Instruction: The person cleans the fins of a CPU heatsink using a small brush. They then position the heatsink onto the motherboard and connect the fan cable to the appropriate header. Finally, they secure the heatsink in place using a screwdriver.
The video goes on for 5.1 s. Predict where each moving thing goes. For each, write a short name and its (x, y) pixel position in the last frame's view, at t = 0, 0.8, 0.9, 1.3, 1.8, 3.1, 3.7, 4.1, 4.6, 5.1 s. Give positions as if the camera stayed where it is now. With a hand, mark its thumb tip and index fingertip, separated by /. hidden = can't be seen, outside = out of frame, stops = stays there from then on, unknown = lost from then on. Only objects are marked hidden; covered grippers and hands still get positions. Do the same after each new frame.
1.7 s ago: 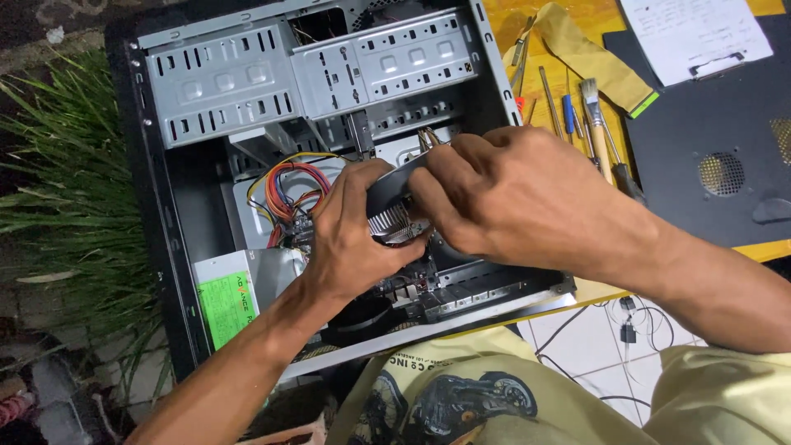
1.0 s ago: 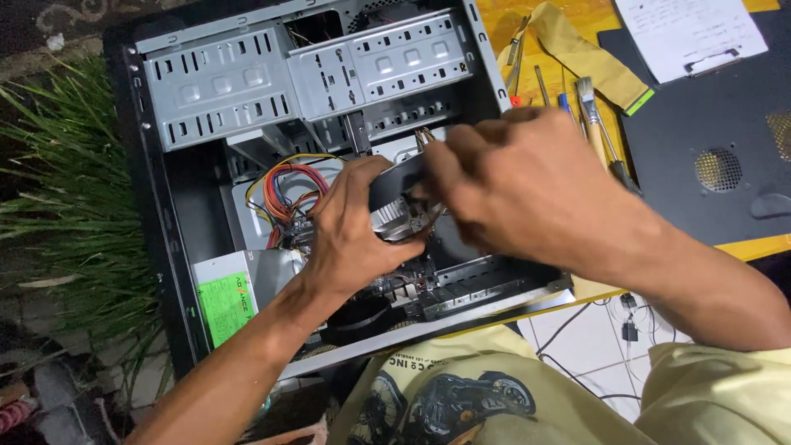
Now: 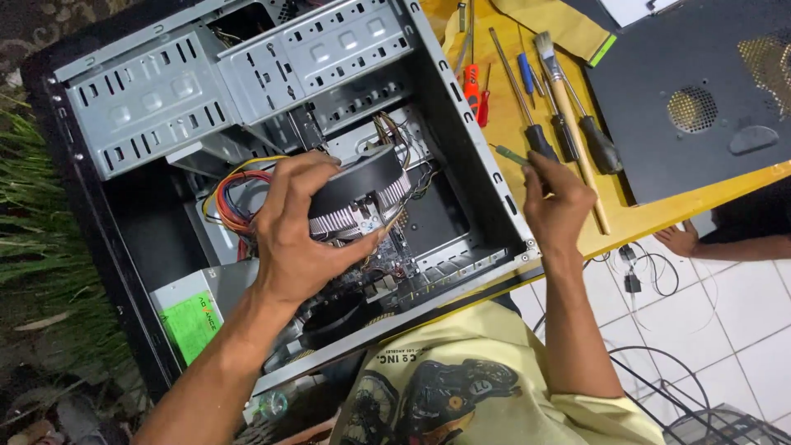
CPU heatsink with white-ringed fan and cable: (358, 195) (385, 203) (387, 207) (388, 207) (394, 217) (471, 177) (556, 135) (579, 123) (523, 142) (486, 147)
left hand: (384, 220)/(332, 167) (378, 234)/(368, 218) (380, 231)/(369, 220) (369, 224)/(372, 227) (406, 306)/(358, 153) (333, 232)/(334, 201) (266, 198)/(272, 200) (159, 137)/(154, 139) (205, 140)/(229, 169) (263, 193)/(273, 152)
right hand: (525, 167)/(530, 152) (556, 159)/(553, 150) (559, 168)/(547, 163) (395, 296)/(428, 147) (397, 287)/(426, 153) (458, 248)/(527, 123) (520, 212)/(626, 128) (546, 182)/(643, 139) (468, 209)/(602, 112) (434, 209)/(555, 104)

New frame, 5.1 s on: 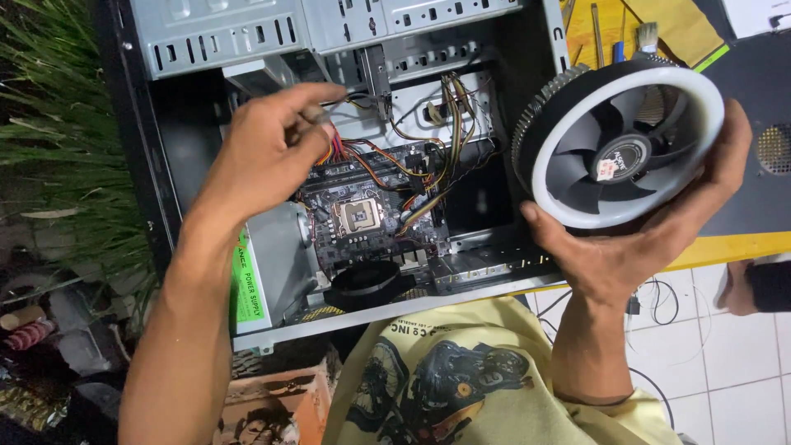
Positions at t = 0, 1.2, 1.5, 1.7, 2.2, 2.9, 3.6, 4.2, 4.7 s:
CPU heatsink with white-ringed fan and cable: (618, 146) (594, 140) (595, 140) (592, 139) (590, 141) (588, 141) (584, 139) stops
left hand: (324, 138)/(343, 94) (387, 165)/(413, 163) (378, 188)/(417, 126) (366, 132)/(393, 138) (347, 112)/(361, 117) (343, 102)/(352, 83) (383, 143)/(390, 123) (385, 156)/(389, 144) (386, 159)/(386, 141)
right hand: (526, 202)/(733, 115) (512, 198)/(699, 104) (512, 197)/(698, 106) (510, 199)/(695, 105) (511, 198)/(692, 104) (509, 201)/(690, 103) (507, 199)/(686, 102) (506, 201)/(681, 104) (504, 199)/(680, 106)

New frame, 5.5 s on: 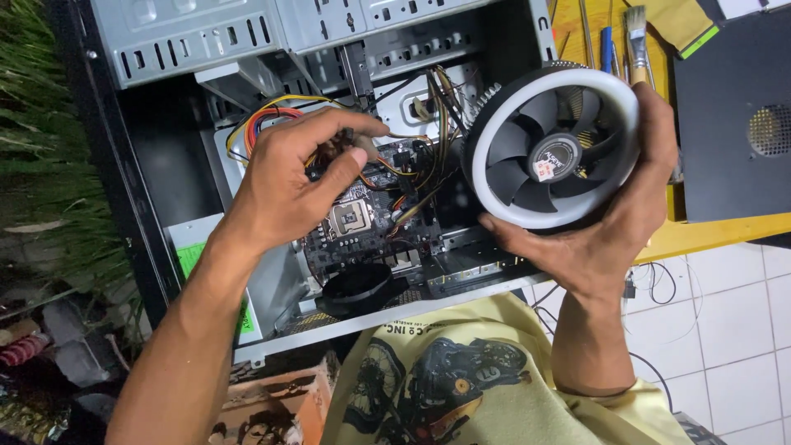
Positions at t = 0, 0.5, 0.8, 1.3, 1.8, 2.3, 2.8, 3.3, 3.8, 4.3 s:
CPU heatsink with white-ringed fan and cable: (552, 148) (537, 155) (534, 157) (529, 159) (526, 159) (523, 161) (521, 161) (518, 163) (491, 177) (459, 174)
left hand: (363, 151)/(382, 130) (375, 152)/(377, 119) (378, 157)/(377, 152) (375, 168)/(395, 172) (388, 163)/(395, 158) (372, 154)/(393, 106) (374, 165)/(390, 171) (390, 162)/(403, 152) (407, 192)/(434, 164) (401, 202)/(420, 153)
right hand: (490, 209)/(649, 99) (482, 221)/(627, 100) (482, 224)/(620, 102) (480, 223)/(612, 105) (477, 224)/(610, 105) (478, 226)/(602, 104) (475, 226)/(599, 105) (473, 228)/(597, 106) (448, 251)/(557, 115) (464, 273)/(558, 103)

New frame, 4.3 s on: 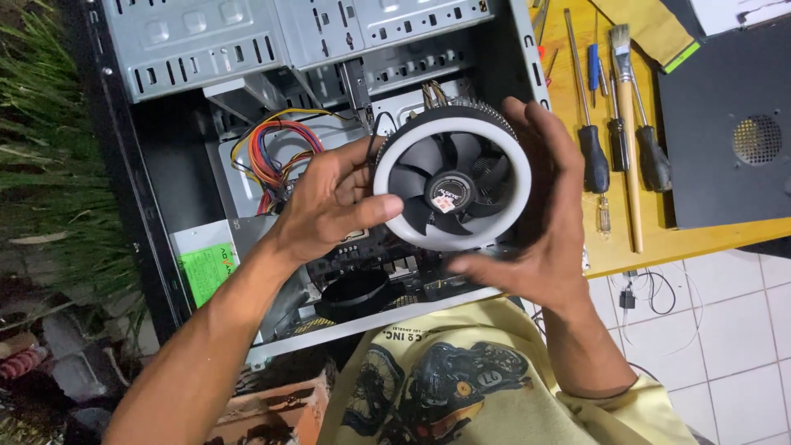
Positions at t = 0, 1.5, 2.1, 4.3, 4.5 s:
CPU heatsink with white-ringed fan and cable: (451, 179) (450, 197) (500, 162) (333, 217) (337, 222)
left hand: (397, 205)/(415, 160) (402, 215)/(410, 167) (326, 172)/(337, 147) unknown
right hand: (457, 271)/(539, 112) (480, 217)/(489, 128) (511, 185)/(554, 121) (345, 198)/(346, 183) (354, 208)/(357, 188)

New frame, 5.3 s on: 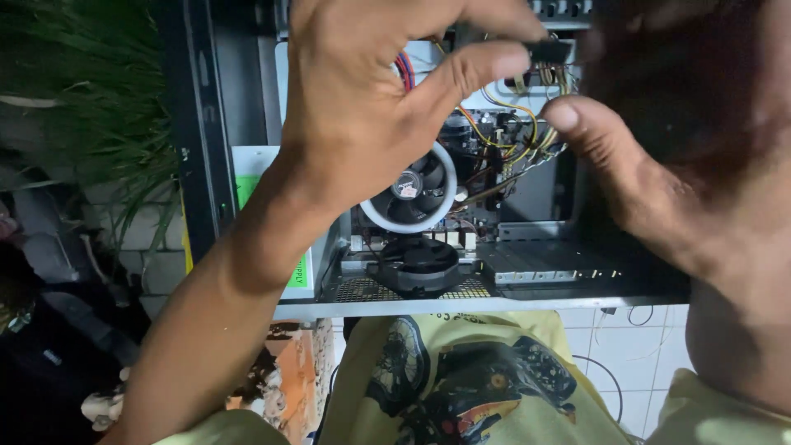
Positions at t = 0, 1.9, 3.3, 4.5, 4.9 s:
left hand: (536, 37)/(525, 34) (461, 57)/(473, 53) (363, 158)/(373, 165) (374, 162)/(405, 157) (373, 162)/(393, 166)
right hand: (550, 95)/(647, 19) (614, 44)/(626, 37) (514, 92)/(511, 123) (492, 100)/(485, 88) (513, 102)/(499, 107)

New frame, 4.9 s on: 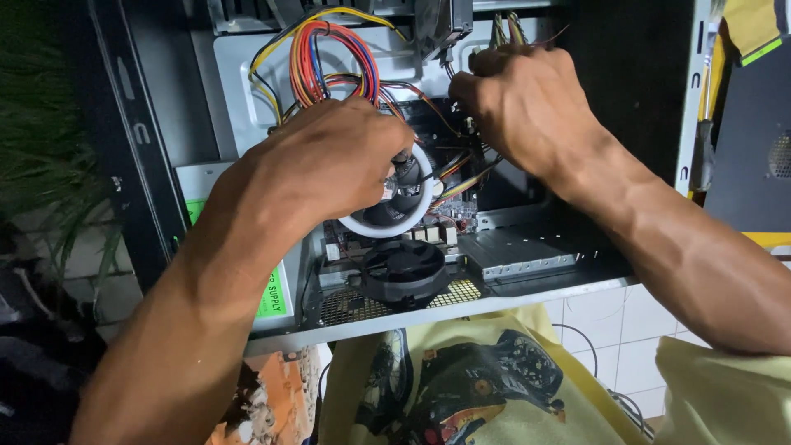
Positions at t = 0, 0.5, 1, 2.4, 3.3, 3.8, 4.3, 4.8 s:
left hand: (358, 168)/(380, 170) (362, 164)/(376, 173) (362, 164)/(375, 174) (366, 171)/(366, 176) (386, 159)/(399, 150) (407, 136)/(430, 127) (358, 134)/(414, 120) (390, 95)/(389, 103)
right hand: (498, 92)/(485, 98) (469, 92)/(490, 100) (472, 89)/(488, 99) (498, 92)/(475, 93) (475, 90)/(479, 87) (580, 168)/(576, 134) (579, 244)/(579, 208) (572, 241)/(579, 206)

